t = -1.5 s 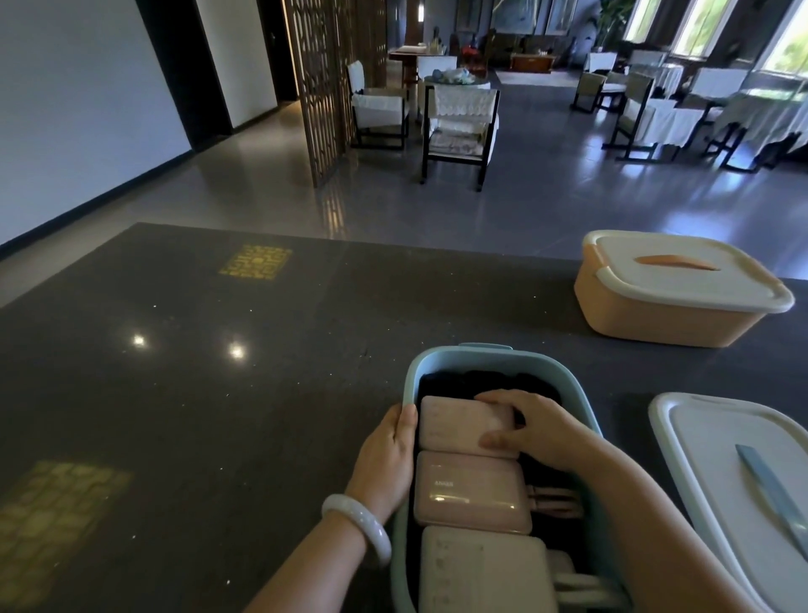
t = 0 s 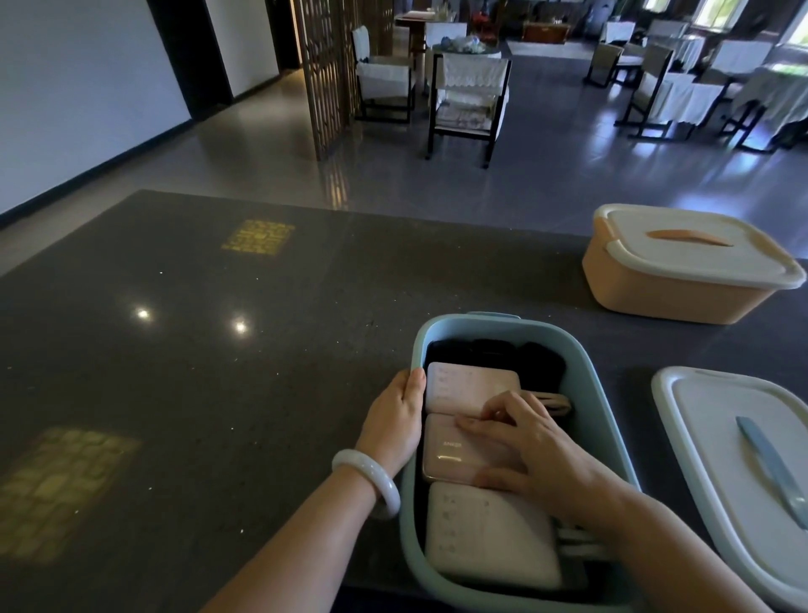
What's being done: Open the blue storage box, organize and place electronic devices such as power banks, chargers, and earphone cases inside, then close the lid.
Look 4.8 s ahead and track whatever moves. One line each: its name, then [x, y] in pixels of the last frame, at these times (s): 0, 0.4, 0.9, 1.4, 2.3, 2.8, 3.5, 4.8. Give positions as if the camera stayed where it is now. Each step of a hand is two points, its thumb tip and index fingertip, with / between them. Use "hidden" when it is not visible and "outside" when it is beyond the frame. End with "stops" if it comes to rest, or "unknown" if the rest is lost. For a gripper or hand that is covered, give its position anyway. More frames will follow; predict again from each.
white lid with blue handle: [751, 474] [751, 474] [751, 474] [751, 474] [751, 474] [758, 483] [682, 381] [510, 442]
left hand: [419, 367]/[432, 386] [419, 366]/[432, 388] [420, 365]/[434, 384] [431, 379]/[417, 344] [736, 458]/[713, 436] [724, 468]/[687, 459] [641, 352]/[593, 301] [424, 424]/[402, 370]
right hand: [468, 481]/[453, 416] [482, 532]/[453, 418] [480, 523]/[458, 414] [504, 440]/[502, 400] outside outside [794, 405]/[786, 411] [613, 452]/[616, 412]

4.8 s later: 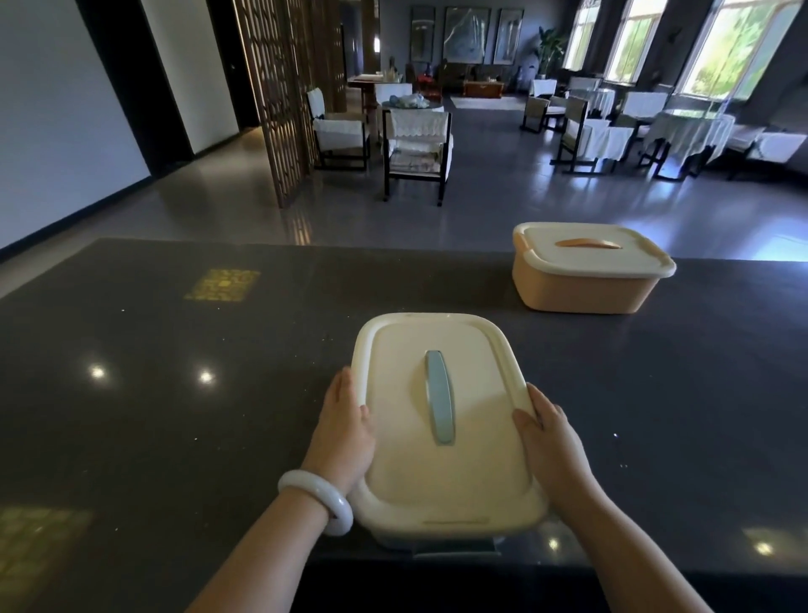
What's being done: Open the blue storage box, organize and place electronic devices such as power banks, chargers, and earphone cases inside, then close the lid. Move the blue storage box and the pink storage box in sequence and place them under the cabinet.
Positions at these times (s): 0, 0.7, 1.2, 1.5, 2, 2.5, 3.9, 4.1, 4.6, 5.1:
blue storage box: [444, 543] [444, 543] [444, 543] [444, 543] [444, 543] hidden [423, 428] [419, 427] [436, 421] [425, 482]
white lid with blue handle: [442, 415] [442, 417] [444, 416] [441, 416] [442, 418] [442, 414] [426, 417] [422, 407] [434, 403] [425, 398]
left hand: [362, 401]/[343, 360] [412, 417]/[409, 374] [409, 417]/[409, 375] [408, 418]/[409, 378] [430, 351]/[420, 321] [426, 354]/[421, 320] [431, 351]/[422, 320] [407, 341]/[390, 306] [354, 396]/[330, 355] [345, 360]/[321, 379]
right hand: [519, 407]/[522, 378] [474, 579]/[466, 430] [473, 535]/[469, 442] [472, 529]/[467, 439] [451, 376]/[452, 345] [431, 316]/[443, 321] [448, 315]/[448, 323] [479, 318]/[478, 328] [527, 335]/[538, 364] [530, 367]/[528, 405]

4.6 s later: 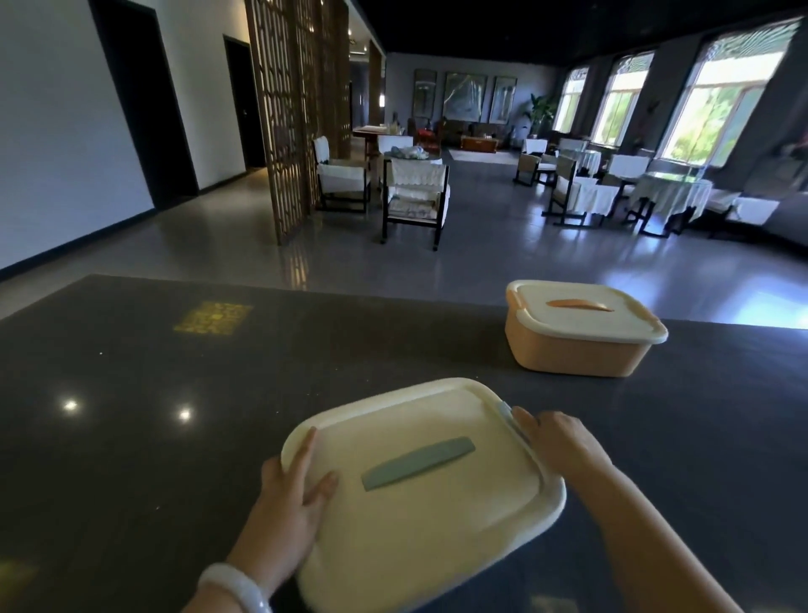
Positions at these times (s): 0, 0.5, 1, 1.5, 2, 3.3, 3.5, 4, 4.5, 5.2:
blue storage box: [423, 506] [408, 579] outside outside outside outside outside outside hidden hidden
white lid with blue handle: [422, 478] [412, 471] [452, 533] outside outside hidden hidden hidden hidden hidden
left hand: [335, 472]/[313, 422] [328, 427]/[301, 445] [336, 455]/[338, 477] [634, 520]/[626, 558] outside outside outside outside unknown
right hand: [521, 405]/[532, 436] [524, 440]/[521, 483] [586, 504]/[570, 546] outside unknown

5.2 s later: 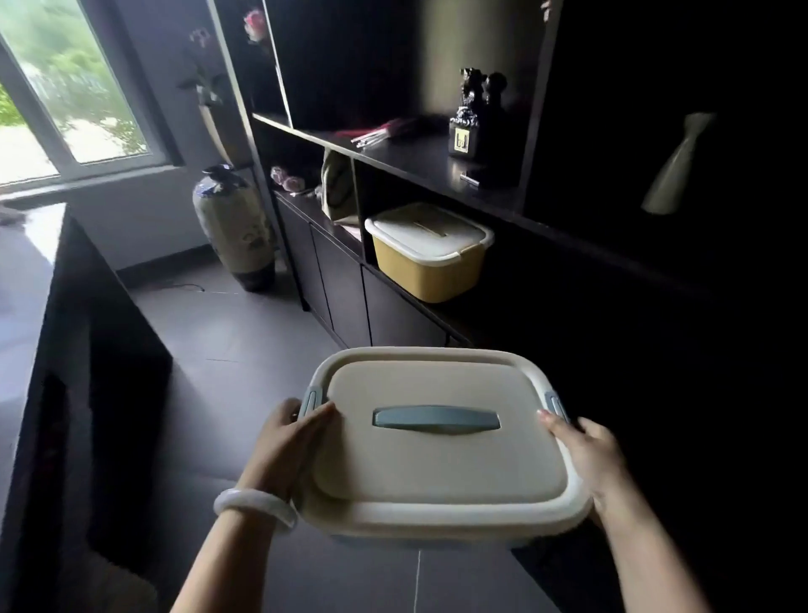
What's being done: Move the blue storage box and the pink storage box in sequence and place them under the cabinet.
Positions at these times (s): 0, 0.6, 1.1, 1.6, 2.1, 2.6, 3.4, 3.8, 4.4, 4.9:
blue storage box: [436, 538] [448, 404] [454, 365] [473, 347] [471, 340] [471, 329] [478, 324] stops
white lid with blue handle: [438, 432] [465, 344] [483, 319] [500, 307] [496, 298] [497, 292] [503, 287] stops
left hand: [336, 405]/[318, 421] [403, 314]/[392, 324] [441, 283]/[432, 297] [459, 278]/[451, 290] [445, 310]/[447, 295] [450, 297]/[452, 287] [459, 300]/[459, 285] [460, 300]/[459, 286] [459, 293]/[460, 283] [462, 294]/[461, 290]
right hand: [538, 412]/[543, 425] [549, 352]/[584, 368] [559, 349]/[594, 373] [571, 325]/[595, 349] [574, 326]/[591, 349] [572, 323]/[589, 350] [576, 317]/[590, 342] [575, 317]/[593, 342] [574, 317]/[591, 340] [573, 318]/[587, 346]

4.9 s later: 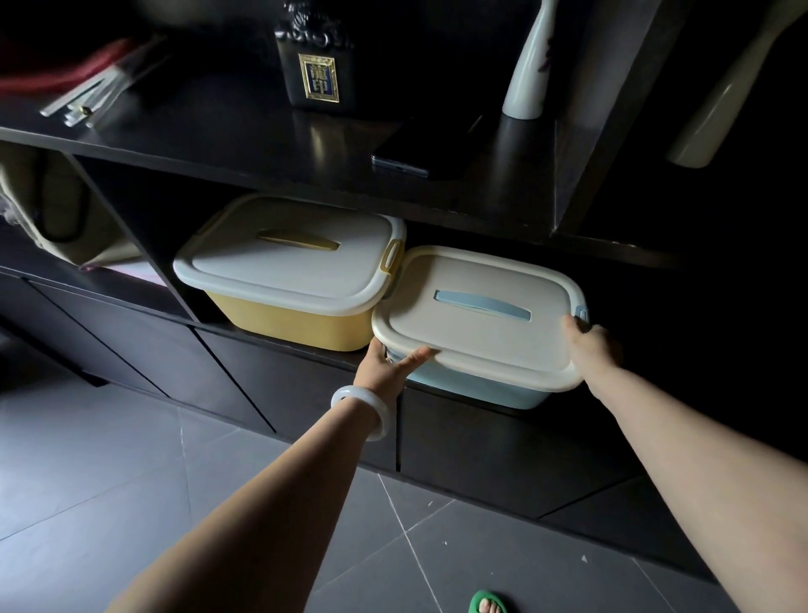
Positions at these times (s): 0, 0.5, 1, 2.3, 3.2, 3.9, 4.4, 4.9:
blue storage box: [473, 386] [474, 381] [474, 347] stops
left hand: [433, 350]/[410, 332] [430, 359]/[408, 355] [558, 375]/[530, 370] unknown
right hand: [567, 316]/[584, 339] [575, 343]/[595, 354] [675, 391]/[700, 417] unknown

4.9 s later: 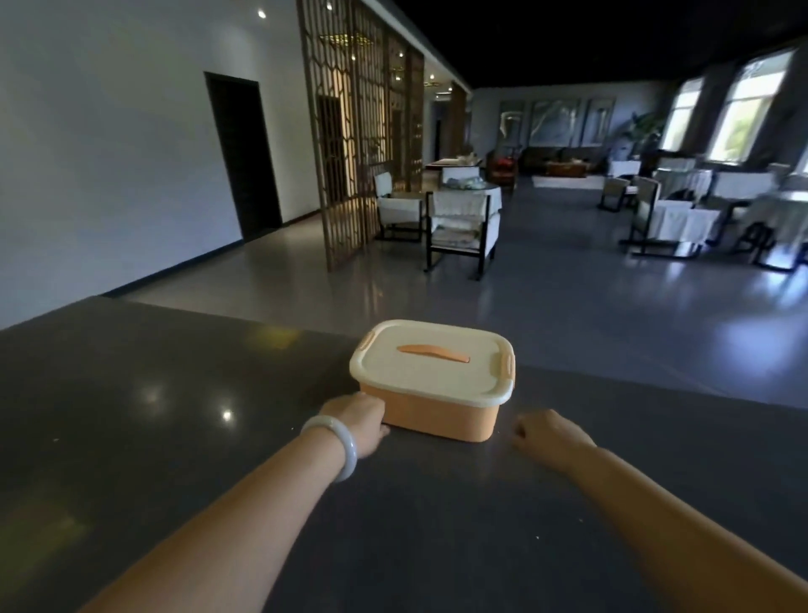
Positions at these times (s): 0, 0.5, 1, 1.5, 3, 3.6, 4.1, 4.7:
peach-pink storage box with white lid: [433, 378] [433, 378] [435, 388] [459, 475] hidden hidden hidden hidden
left hand: [387, 422]/[369, 424] [381, 343]/[362, 340] [368, 337]/[361, 353] [378, 401]/[370, 422] unknown
right hand: [520, 437]/[524, 449] [493, 361]/[513, 364] [501, 358]/[514, 375] [551, 453]/[564, 476] unknown

